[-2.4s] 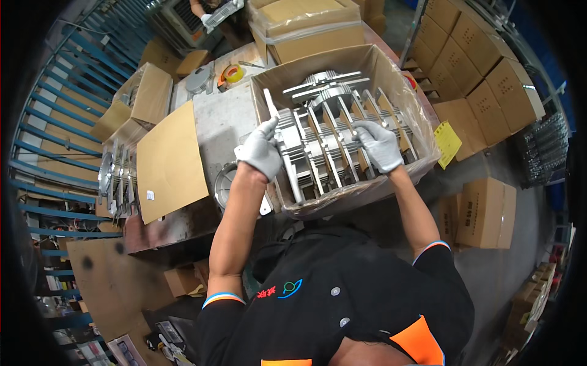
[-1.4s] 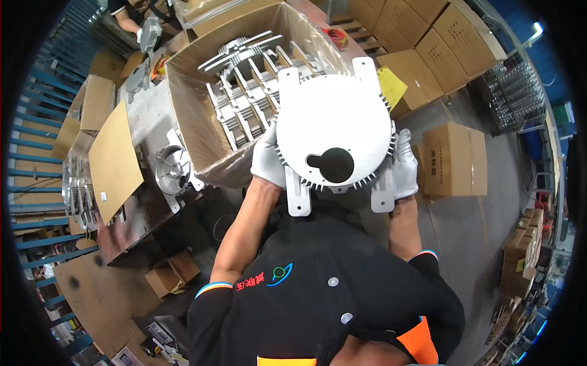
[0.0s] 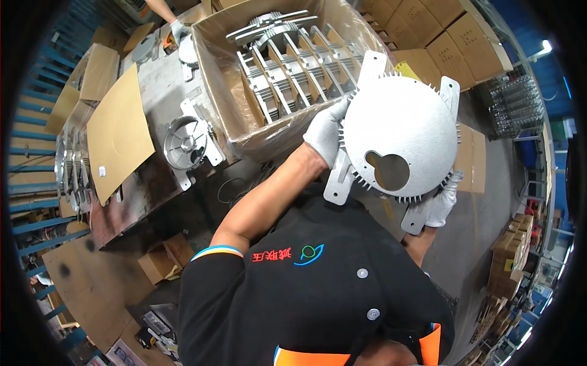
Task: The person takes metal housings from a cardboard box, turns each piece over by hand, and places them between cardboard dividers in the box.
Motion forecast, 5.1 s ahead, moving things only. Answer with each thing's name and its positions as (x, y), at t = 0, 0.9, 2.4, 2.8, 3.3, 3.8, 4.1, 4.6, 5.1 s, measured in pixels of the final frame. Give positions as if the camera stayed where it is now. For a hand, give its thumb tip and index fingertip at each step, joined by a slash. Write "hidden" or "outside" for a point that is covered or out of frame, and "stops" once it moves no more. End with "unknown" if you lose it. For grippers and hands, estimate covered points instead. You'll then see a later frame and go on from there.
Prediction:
finned round metal housing: (399, 137) (396, 164) (396, 156) (401, 166) (395, 171) (399, 171) (405, 164) (405, 161) (408, 184)
left hand: (347, 97)/(369, 100) (340, 110)/(364, 136) (368, 118)/(380, 123) (362, 140)/(375, 142) (367, 157)/(379, 162) (385, 165)/(398, 169) (376, 147)/(389, 153) (375, 130)/(389, 124) (392, 122)/(404, 142)
right hand: (463, 172)/(444, 150) (434, 175)/(431, 153) (432, 185)/(420, 174) (445, 207)/(435, 187) (462, 214)/(427, 174) (448, 224)/(414, 180) (456, 223)/(430, 184) (450, 210)/(437, 188) (475, 218)/(453, 216)

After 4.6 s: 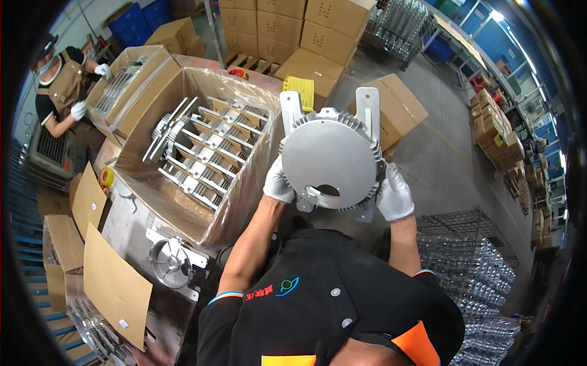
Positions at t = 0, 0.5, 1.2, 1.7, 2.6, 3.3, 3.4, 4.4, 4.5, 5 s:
finned round metal housing: (330, 161) (344, 176) (328, 157) (240, 161) (165, 185) (178, 202) (176, 203) hidden hidden (180, 207)
finned round metal housing: (191, 186) (191, 186) (191, 186) (191, 186) (191, 186) (191, 186) (191, 186) (156, 188) (157, 181) (242, 166)
left hand: (292, 157)/(300, 143) (297, 142)/(321, 146) (296, 174)/(304, 166) (216, 180)/(215, 174) (155, 205)/(148, 196) (177, 179)/(169, 176) (182, 176)/(176, 175) (132, 205)/(139, 194) (129, 217)/(132, 201) (199, 188)/(210, 175)
right hand: (394, 164)/(371, 157) (414, 154)/(398, 167) (386, 127)/(376, 115) (289, 105)/(286, 94) (136, 158)/(133, 168) (168, 168)/(174, 165) (173, 166)/(178, 163) (193, 135)/(192, 134) (198, 132)/(192, 139) (298, 123)/(282, 124)

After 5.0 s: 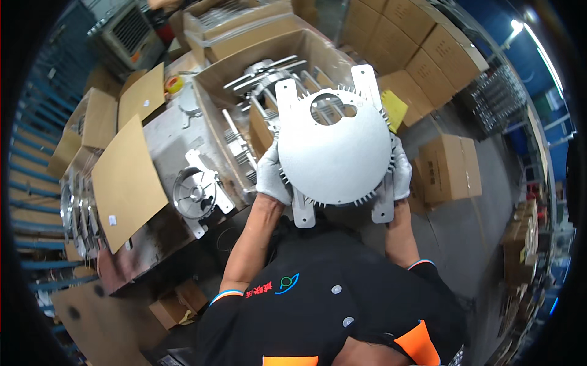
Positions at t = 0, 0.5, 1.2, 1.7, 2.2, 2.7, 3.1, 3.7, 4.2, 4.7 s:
finned round metal housing: (334, 146) (355, 181) (364, 187) (376, 186) (402, 188) (400, 185) (407, 191) (409, 192) (405, 190) (404, 190)
left hand: (278, 141)/(294, 136) (304, 160)/(316, 157) (310, 144)/(338, 148) (325, 139)/(350, 146) (372, 134)/(405, 168) (389, 134)/(413, 158) (380, 160)/(391, 163) (391, 187)/(401, 190) (377, 175)/(389, 178) (380, 154)/(389, 157)
right hand: (397, 139)/(383, 131) (421, 188)/(406, 180) (427, 194)/(405, 182) (429, 201)/(410, 190) (418, 191)/(408, 181) (411, 200)/(404, 191) (438, 217)/(435, 208) (467, 216)/(445, 194) (470, 220)/(442, 196) (450, 210)/(439, 197)

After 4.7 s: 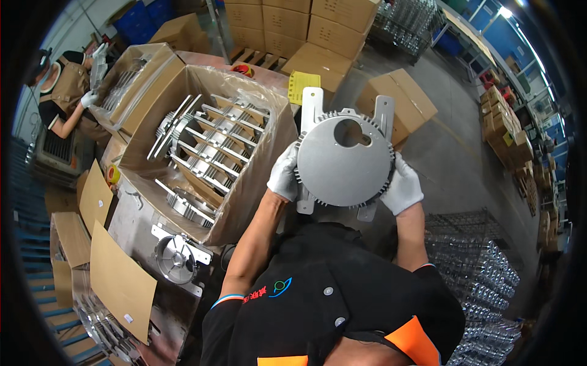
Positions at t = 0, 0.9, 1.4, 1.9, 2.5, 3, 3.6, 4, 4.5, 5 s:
finned round metal housing: (344, 160) (339, 156) (305, 161) (288, 97) (204, 127) (191, 165) (205, 188) hidden hidden hidden
small cardboard divider: (195, 182) (195, 182) (195, 182) (207, 203) (202, 207) (205, 207) hidden hidden hidden hidden
left hand: (296, 144)/(310, 139) (303, 163)/(312, 161) (273, 176)/(279, 164) (203, 182)/(203, 176) (197, 212)/(200, 204) (193, 207)/(196, 202) (191, 172)/(191, 170) (190, 161)/(184, 161) (202, 144)/(195, 138) (186, 146)/(182, 137)
right hand: (399, 154)/(380, 147) (409, 133)/(397, 118) (364, 140)/(345, 137) (333, 56)/(311, 54) (215, 68)/(203, 79) (168, 136)/(172, 145) (203, 197)/(200, 192) (203, 201)/(206, 196) (200, 198)/(204, 194) (198, 181)/(199, 175)

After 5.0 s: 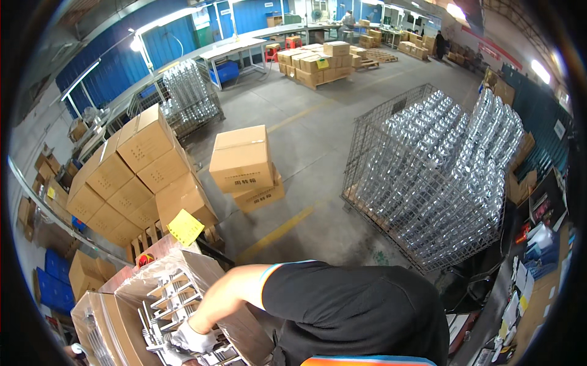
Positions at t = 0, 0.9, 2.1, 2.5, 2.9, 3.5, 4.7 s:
finned round metal housing: hidden (166, 268) (307, 242) (283, 234) (263, 240) (251, 250) (249, 241)
left hand: (176, 339)/(167, 337) (173, 341)/(161, 337) (170, 324)/(153, 324) (189, 275)/(172, 267) (206, 257)/(223, 238) (211, 271)/(222, 254) (223, 267)/(234, 255)
right hand: (207, 349)/(203, 345) (170, 304)/(179, 287) (298, 229)/(305, 230) (285, 222)/(288, 221) (275, 190)/(264, 198) (270, 207)/(263, 217) (267, 200)/(259, 211)

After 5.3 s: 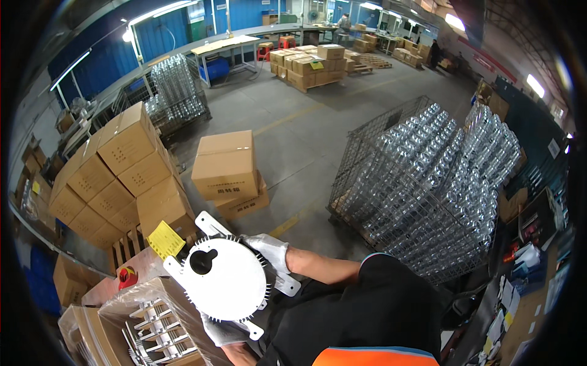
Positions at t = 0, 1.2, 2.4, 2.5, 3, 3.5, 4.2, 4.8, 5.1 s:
finned round metal housing: (225, 278) (228, 279) (222, 291) (223, 292) (231, 282) (227, 278) (214, 311) (232, 311) (237, 297)
left hand: (202, 306)/(211, 290) (199, 309)/(210, 294) (206, 318)/(209, 305) (205, 319)/(208, 306) (202, 322)/(213, 307) (189, 324)/(212, 312) (179, 358)/(194, 327) (199, 340)/(201, 327) (213, 321)/(214, 313)
right hand: (242, 237)/(232, 249) (244, 233)/(233, 239) (229, 248)/(225, 260) (229, 249)/(225, 260) (240, 228)/(227, 240) (238, 236)/(231, 246) (222, 276)/(212, 285) (249, 265)/(239, 273) (257, 246)/(243, 262)

